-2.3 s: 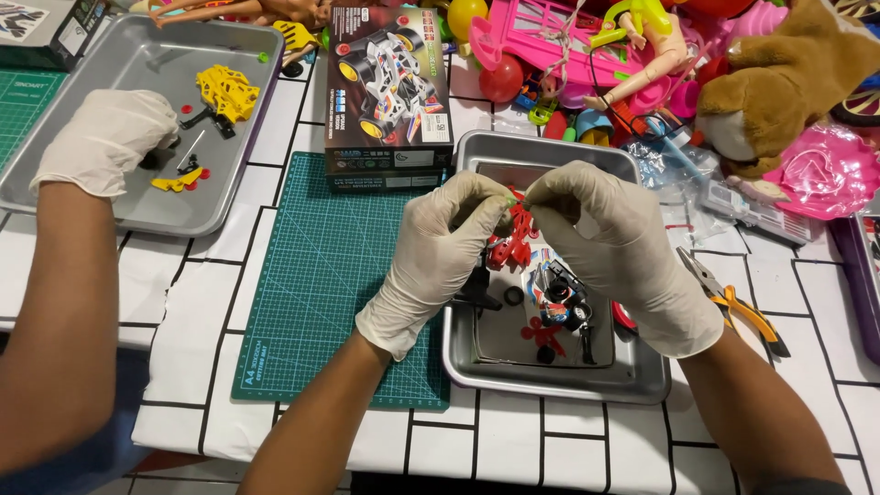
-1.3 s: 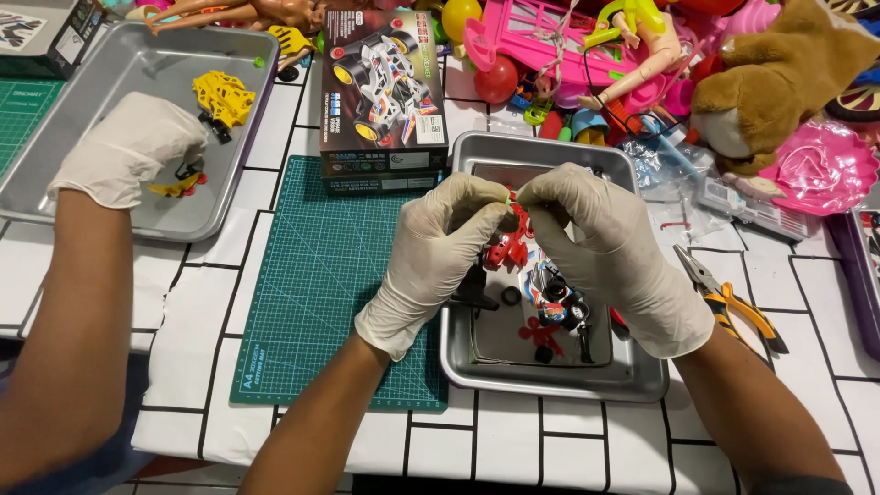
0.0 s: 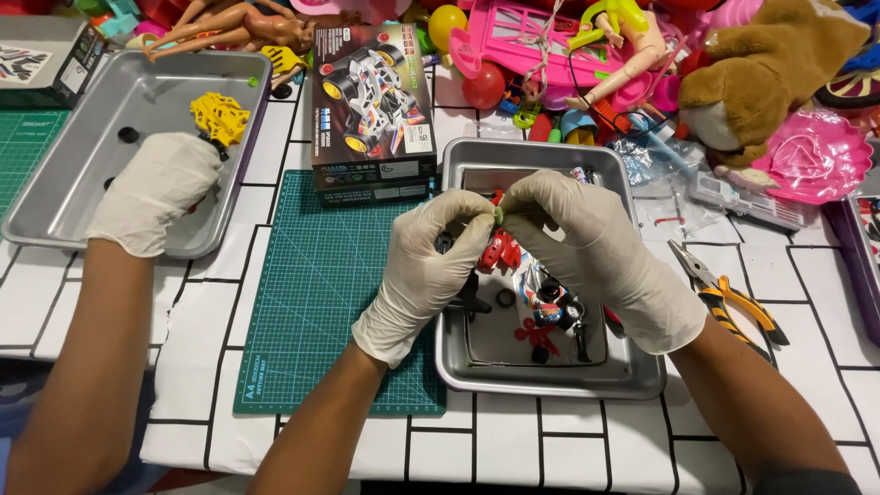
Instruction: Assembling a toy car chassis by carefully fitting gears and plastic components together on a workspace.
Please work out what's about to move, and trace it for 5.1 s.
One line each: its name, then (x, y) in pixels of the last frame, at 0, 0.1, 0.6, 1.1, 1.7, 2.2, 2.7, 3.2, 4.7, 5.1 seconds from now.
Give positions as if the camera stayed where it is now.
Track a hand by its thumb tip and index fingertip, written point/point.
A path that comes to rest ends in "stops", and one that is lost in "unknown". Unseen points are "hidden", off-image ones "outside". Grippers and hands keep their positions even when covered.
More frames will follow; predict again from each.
black toy car chassis: (466, 286) (466, 286) (459, 254) (452, 250) (478, 232) (498, 245) (493, 241) stops
metal axle with small green gear: (498, 214) (496, 214) (506, 199) (504, 196) (509, 190) (501, 196) (488, 195) (486, 190) stops
left hand: (488, 213)/(496, 217) (488, 213)/(494, 219) (462, 232)/(422, 208) (453, 235)/(446, 206) (468, 215)/(465, 175) (486, 225)/(488, 181) (483, 215)/(483, 171) stops
right hand: (508, 215)/(503, 207) (508, 219)/(503, 211) (514, 204)/(512, 194) (512, 201)/(506, 189) (517, 187)/(514, 185) (506, 197)/(509, 191) (515, 198)/(500, 196) (535, 196)/(498, 186) (538, 197)/(501, 191) (526, 188)/(510, 174)

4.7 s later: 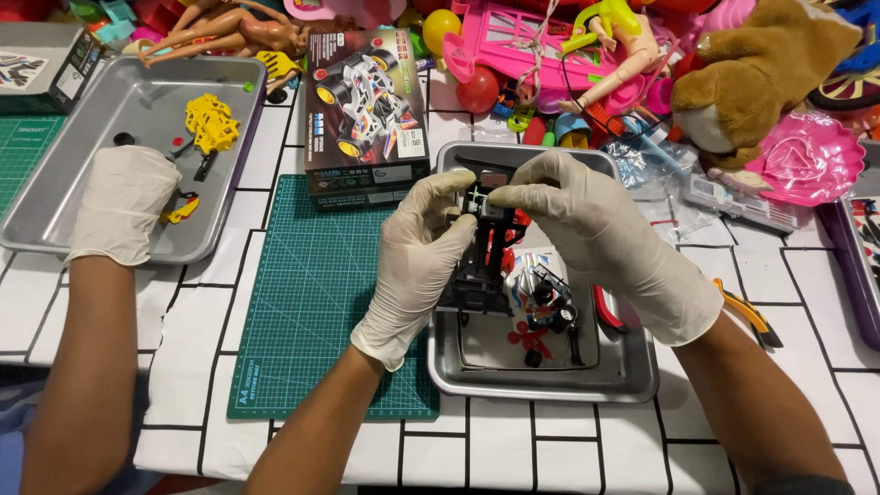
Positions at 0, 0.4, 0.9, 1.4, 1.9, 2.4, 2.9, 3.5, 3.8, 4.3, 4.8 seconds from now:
black toy car chassis: (484, 243) (485, 242) (481, 237) (485, 235) (495, 229) (497, 227) (495, 227) (495, 228) (498, 225) (490, 223) (481, 222)
left hand: (472, 220)/(470, 175) (477, 217)/(469, 175) (466, 213)/(450, 178) (469, 215)/(450, 176) (459, 201)/(457, 196) (451, 201)/(448, 201) (452, 199)/(453, 196) (456, 202)/(456, 199) (452, 200)/(455, 195) (459, 202)/(449, 183) (461, 208)/(449, 177)
right hand: (530, 202)/(493, 196) (517, 194)/(501, 180) (530, 190)/(530, 185) (512, 190)/(510, 179) (512, 183)/(528, 165) (515, 187)/(514, 165) (517, 183)/(515, 162) (513, 186)/(512, 165) (513, 181)/(516, 158) (511, 182)/(516, 172) (506, 184)/(509, 174)

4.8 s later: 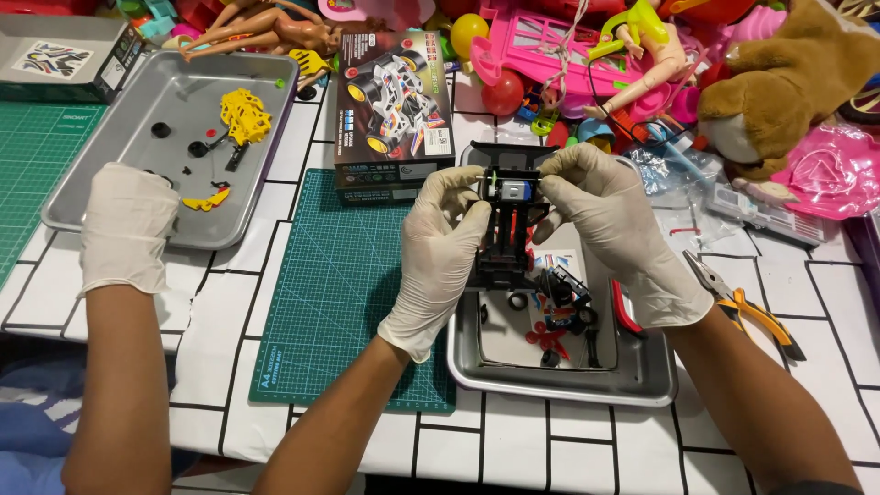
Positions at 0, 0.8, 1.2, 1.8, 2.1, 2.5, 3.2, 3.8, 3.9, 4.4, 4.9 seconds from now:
black toy car chassis: (506, 220) (504, 220) (503, 220) (501, 220) (502, 220) (506, 219) (515, 217) (512, 221) (510, 222) (501, 213) (481, 204)
metal axle with small green gear: (494, 180) (494, 181) (494, 180) (492, 180) (492, 180) (495, 180) (497, 178) (495, 181) (493, 184) (483, 175) (458, 168)
left hand: (487, 205)/(477, 175) (483, 204)/(479, 170) (483, 202)/(476, 166) (483, 205)/(473, 167) (482, 205)/(473, 167) (488, 209)/(477, 164) (496, 201)/(484, 165) (500, 208)/(490, 167) (497, 207)/(486, 167) (484, 199)/(472, 162) (459, 192)/(448, 158)
right hand: (532, 183)/(536, 174) (538, 181)/(538, 185) (544, 179)/(543, 186) (545, 180)/(544, 189) (537, 182)/(537, 188) (543, 185)/(542, 190) (550, 169)/(546, 181) (535, 179)/(536, 183) (545, 174)/(543, 190) (544, 178)/(542, 171) (536, 245)/(531, 240)

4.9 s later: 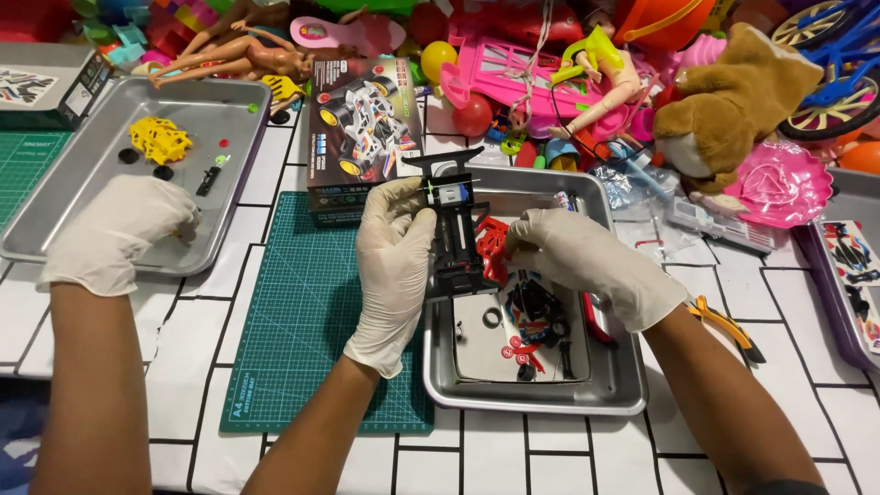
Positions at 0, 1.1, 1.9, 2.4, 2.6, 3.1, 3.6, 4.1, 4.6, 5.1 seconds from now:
black toy car chassis: (452, 224) (451, 224) (460, 231) (470, 238) (470, 237) (473, 241) (461, 233) (464, 235) (463, 221) (431, 196)
metal axle with small green gear: (429, 190) (432, 187) (443, 191) (458, 200) (457, 199) (460, 204) (446, 195) (449, 198) (432, 195) (384, 193)
small black wheel: hidden hidden (538, 216) (516, 198) (514, 200) (512, 204) (497, 194) (498, 199) (477, 173) (402, 148)
small black wheel: hidden (529, 220) hidden hidden hidden hidden hidden (542, 218) (533, 202) (518, 205)
left hand: (431, 213)/(418, 181) (429, 200)/(417, 179) (442, 206)/(432, 184) (455, 212)/(444, 189) (454, 213)/(443, 190) (456, 214)/(445, 193) (446, 209)/(433, 187) (445, 222)/(433, 187) (446, 217)/(412, 168) (424, 204)/(387, 168)
right hand: (509, 262)/(504, 257) (539, 318)/(533, 305) (542, 218)/(542, 195) (514, 207)/(521, 181) (515, 209)/(518, 188) (511, 207)/(510, 193) (527, 197)/(535, 170) (549, 232)/(554, 218) (542, 216)/(538, 210) (519, 198)/(502, 191)

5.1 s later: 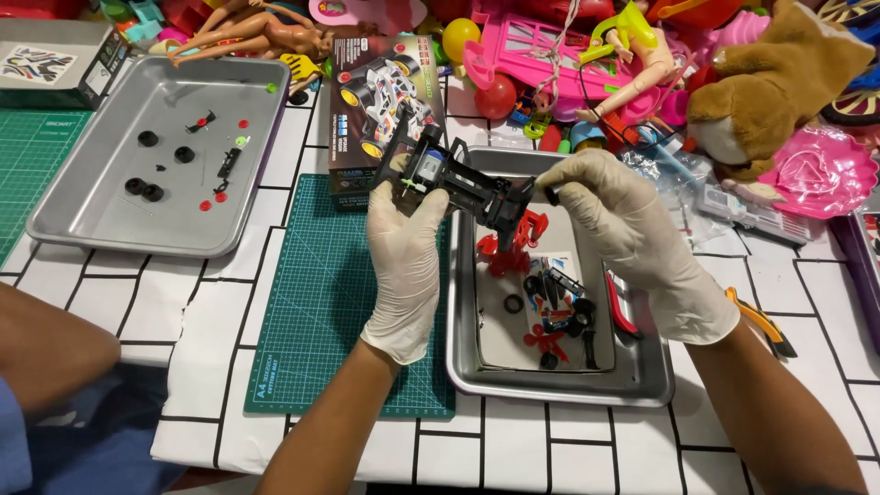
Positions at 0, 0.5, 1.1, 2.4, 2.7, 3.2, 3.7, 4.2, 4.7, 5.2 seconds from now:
black toy car chassis: (461, 184) (504, 172) (571, 224) (493, 161) (491, 160) (490, 160) (485, 160) (494, 156) stops
metal axle with small green gear: (413, 180) (458, 186) (550, 276) (510, 213) (508, 212) (507, 212) (505, 211) (516, 209) stops
small black wheel: (432, 133) (462, 131) (512, 246) (456, 213) (454, 212) (454, 212) (451, 211) (460, 213) (459, 213) hidden
small black wheel: (553, 194) (589, 174) (601, 172) (530, 210) (530, 211) (527, 210) (525, 209) (534, 206) stops
left hand: (454, 192)/(416, 154) (431, 198)/(442, 153) (537, 257)/(550, 232) (470, 203)/(471, 180) (472, 201)/(470, 178) (475, 200)/(473, 173) (472, 200)/(476, 173) (505, 221)/(478, 172) (499, 218)/(461, 160) (501, 223)/(451, 155)
right hand: (553, 187)/(535, 179) (609, 150)/(578, 164) (613, 152)/(584, 172) (534, 214)/(531, 196) (531, 217)/(528, 199) (531, 212)/(526, 196) (518, 217)/(519, 196) (531, 211)/(526, 191) (534, 211)/(527, 187) (529, 217)/(525, 194)

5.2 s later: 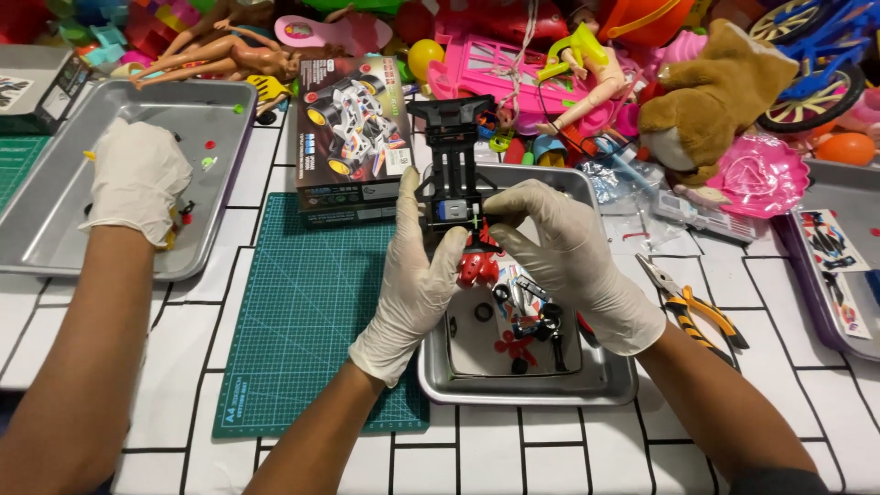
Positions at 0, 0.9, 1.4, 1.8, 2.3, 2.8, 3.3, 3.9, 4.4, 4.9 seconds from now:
left hand: (463, 232)/(413, 169) (458, 233)/(404, 174) (461, 234)/(410, 175) (464, 236)/(408, 174) (464, 239)/(405, 178) (465, 233)/(406, 170) (470, 232)/(424, 162) (463, 227)/(421, 165) (469, 234)/(434, 176) (470, 234)/(439, 180)
right hand: (491, 225)/(485, 203) (491, 222)/(489, 196) (491, 222)/(486, 203) (493, 221)/(485, 203) (493, 219)/(486, 200) (494, 220)/(488, 198) (496, 216)/(495, 196) (517, 194)/(505, 215) (497, 227)/(496, 206) (515, 200)/(494, 206)

